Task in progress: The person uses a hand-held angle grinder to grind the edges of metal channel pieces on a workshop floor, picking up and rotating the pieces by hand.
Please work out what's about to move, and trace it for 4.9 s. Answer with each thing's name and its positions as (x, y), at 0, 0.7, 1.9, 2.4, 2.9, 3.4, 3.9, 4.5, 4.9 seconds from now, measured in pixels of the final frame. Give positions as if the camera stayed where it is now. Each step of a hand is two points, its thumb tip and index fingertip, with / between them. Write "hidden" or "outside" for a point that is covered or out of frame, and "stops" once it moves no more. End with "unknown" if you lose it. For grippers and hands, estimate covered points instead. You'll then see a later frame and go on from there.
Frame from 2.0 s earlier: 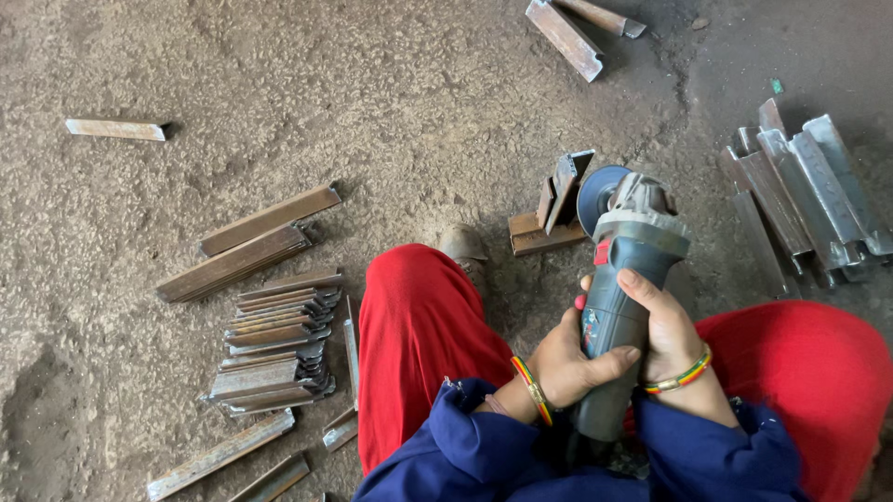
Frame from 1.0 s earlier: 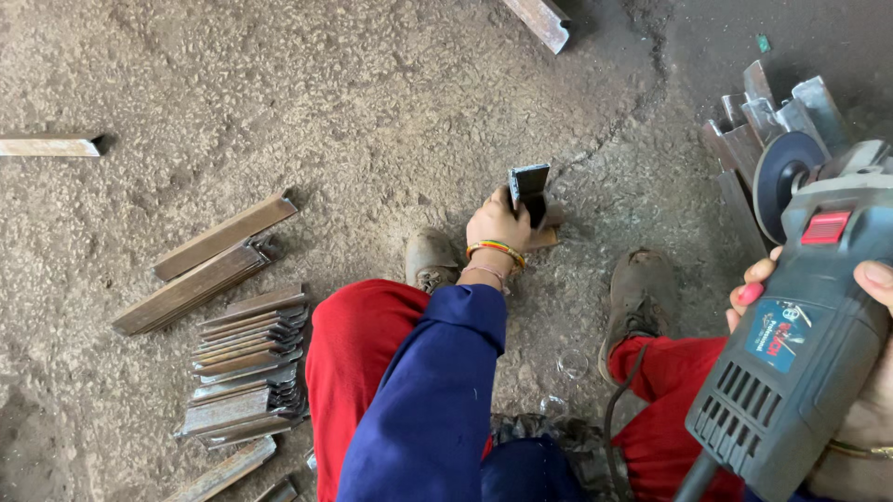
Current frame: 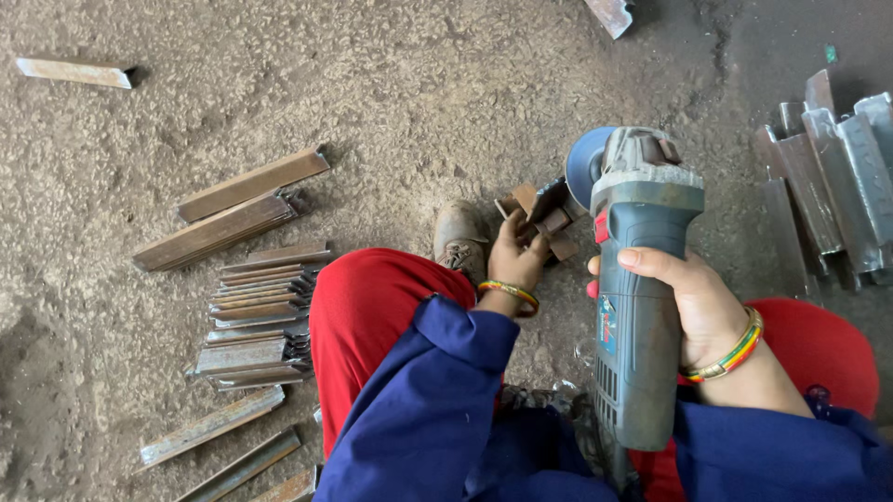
blue-grey angle grinder: (642, 265) (609, 255) (608, 248) (596, 251) (596, 250) (606, 245) (619, 241) (612, 245) (608, 244)
metal channel piece with cross base: (547, 216) (520, 232) stops
left hand: (553, 234)/(525, 209) (614, 301)/(629, 287) (613, 287)/(627, 274) (611, 295)/(622, 273) (606, 296)/(618, 274) (614, 292)/(621, 272) (624, 286)/(641, 280) (623, 299)/(630, 279) (621, 297)/(629, 274)
right hand: (631, 256)/(607, 234) (578, 268)/(583, 225) (575, 261)/(581, 222) (568, 270)/(569, 228) (570, 266)/(570, 231) (576, 261)/(580, 227) (589, 253)/(593, 224) stops

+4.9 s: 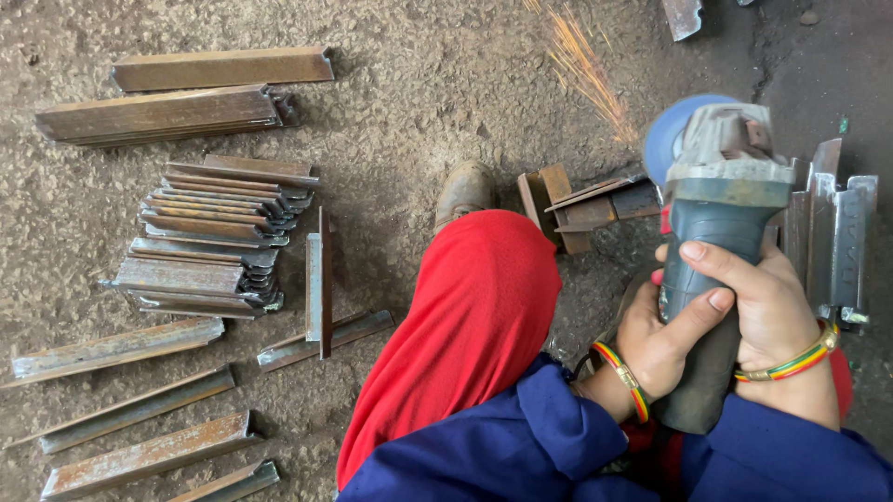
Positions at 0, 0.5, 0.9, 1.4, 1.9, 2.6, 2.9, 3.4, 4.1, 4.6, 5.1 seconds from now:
blue-grey angle grinder: (713, 241) (722, 239) (724, 238) (721, 241) (720, 244) (730, 238) (707, 249) (726, 241) (715, 252) (711, 258) (711, 286)
left hand: (717, 298)/(706, 276) (723, 297)/(709, 285) (723, 296)/(714, 279) (726, 298)/(709, 277) (726, 305)/(709, 282) (730, 292)/(719, 278) (717, 298)/(707, 280) (730, 299)/(714, 277) (721, 292)/(703, 277) (721, 293)/(712, 285) (721, 328)/(700, 321)
right hand: (695, 249)/(692, 215) (701, 247)/(693, 216) (700, 247)/(693, 214) (699, 253)/(688, 217) (702, 259)/(691, 223) (710, 244)/(698, 218) (688, 252)/(679, 224) (710, 248)/(698, 217) (703, 248)/(687, 227) (700, 249)/(685, 238) (698, 287)/(687, 264)

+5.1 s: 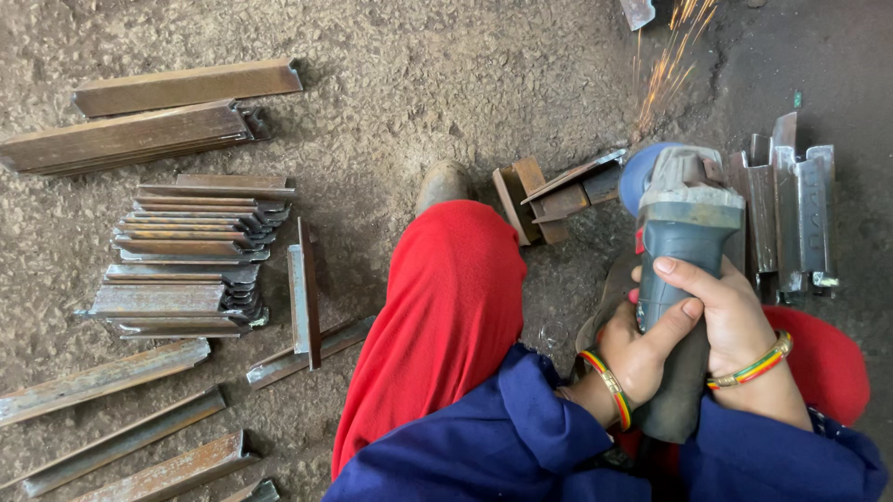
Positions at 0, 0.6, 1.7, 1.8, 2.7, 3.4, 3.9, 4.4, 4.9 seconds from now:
blue-grey angle grinder: (681, 265) (659, 273) (635, 288) (636, 289) (634, 292) (626, 285) (617, 288) (628, 289) (674, 293)
left hand: (691, 305)/(673, 300) (659, 320)/(673, 310) (622, 337)/(663, 337) (622, 337)/(663, 337) (618, 342)/(657, 334) (610, 331)/(648, 320) (603, 333)/(649, 323) (617, 336)/(653, 328) (673, 335)/(681, 330)
right hand: (668, 266)/(657, 244) (632, 290)/(646, 256) (605, 312)/(653, 266) (604, 313)/(656, 278) (603, 316)/(662, 273) (594, 309)/(653, 279) (590, 314)/(645, 282) (601, 314)/(653, 280) (649, 307)/(663, 274)

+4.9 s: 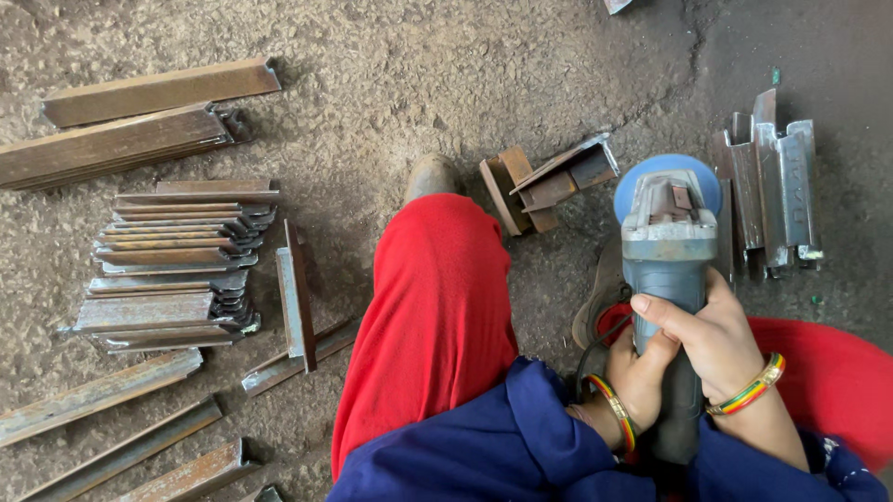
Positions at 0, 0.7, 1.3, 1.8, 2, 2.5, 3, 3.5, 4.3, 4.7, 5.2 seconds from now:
blue-grey angle grinder: (667, 286) (682, 263) (683, 255) (695, 246) (698, 257) (698, 259) (671, 254) (649, 246) (645, 244) (639, 239) (649, 222)
left hand: (668, 328)/(676, 322) (716, 334)/(642, 317) (733, 326)/(639, 314) (760, 303)/(645, 298) (758, 319)/(645, 304) (752, 318)/(643, 306) (698, 327)/(623, 291) (669, 313)/(606, 281) (670, 304)/(599, 277) (651, 294)/(599, 270) (648, 280)/(616, 250)
right hand: (643, 302)/(655, 268) (689, 253)/(654, 241) (699, 233)/(657, 233) (718, 203)/(659, 213) (715, 216)/(659, 224) (716, 217)/(663, 220) (684, 233)/(636, 238) (659, 234)/(623, 224) (653, 226)/(621, 211) (644, 226)/(614, 218) (645, 209)/(635, 193)

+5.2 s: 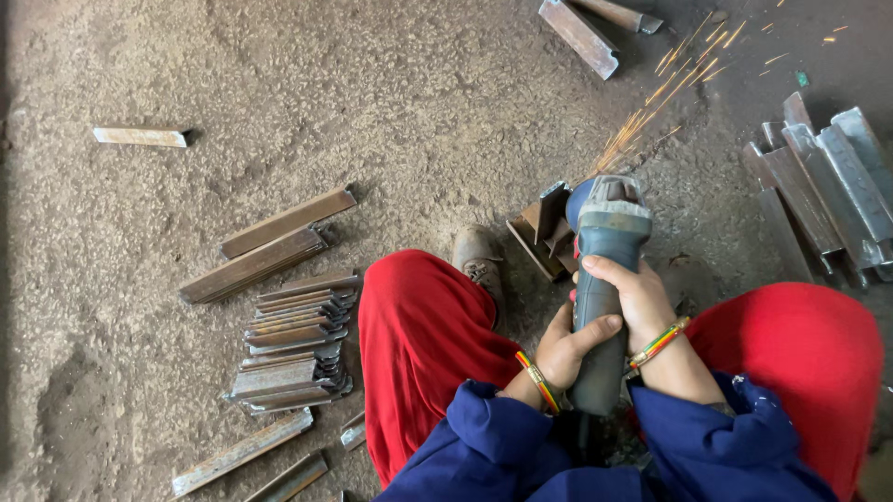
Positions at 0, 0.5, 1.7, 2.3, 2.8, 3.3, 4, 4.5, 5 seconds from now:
blue-grey angle grinder: (607, 272) (615, 255) (619, 248) (621, 250) (623, 278) (628, 261) stops
left hand: (612, 320)/(600, 301) (624, 287)/(627, 280) (630, 284)/(636, 269) (630, 281)/(639, 273) (633, 292)/(653, 293) (637, 295)/(638, 278) (642, 301)/(635, 288) (636, 294)/(636, 280) (636, 295)/(631, 277)
right hand: (591, 262)/(590, 252) (597, 235)/(595, 239) (601, 233)/(601, 231) (602, 233)/(603, 234) (607, 247)/(605, 249) (617, 240)/(610, 241) (619, 248)/(612, 252) (616, 240)/(609, 240) (618, 243)/(611, 243)

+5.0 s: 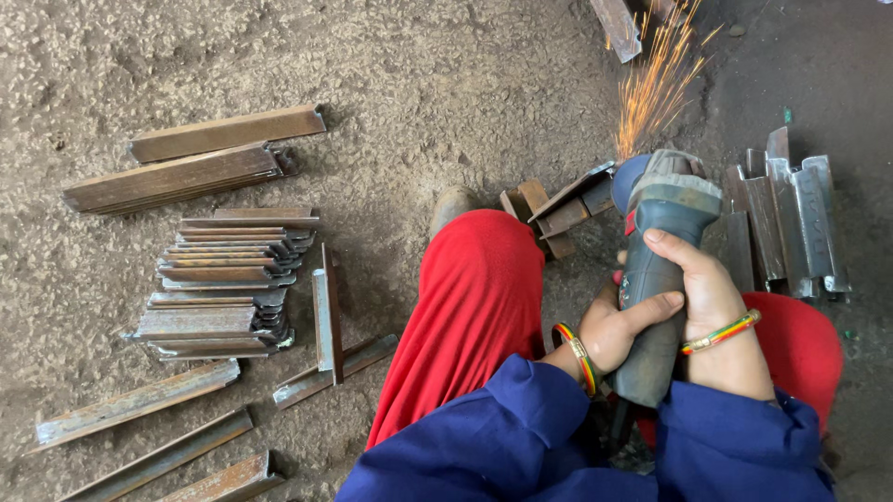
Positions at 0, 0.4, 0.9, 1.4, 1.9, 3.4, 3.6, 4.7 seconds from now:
blue-grey angle grinder: (661, 258) (660, 274) (658, 275) (652, 282) (649, 290) (642, 270) (641, 265) (640, 261)
left hand: (672, 297)/(652, 274) (675, 317)/(652, 292) (671, 319)/(640, 297) (669, 330)/(632, 301) (668, 335)/(625, 308) (651, 309)/(629, 288) (650, 306)/(633, 288) (645, 302)/(638, 299)
right hand: (655, 237)/(639, 234) (659, 253)/(638, 249) (659, 255)/(637, 251) (656, 265)/(634, 260) (654, 272)/(631, 266) (643, 248)/(625, 241) (637, 244)/(623, 239) (643, 242)/(621, 232)

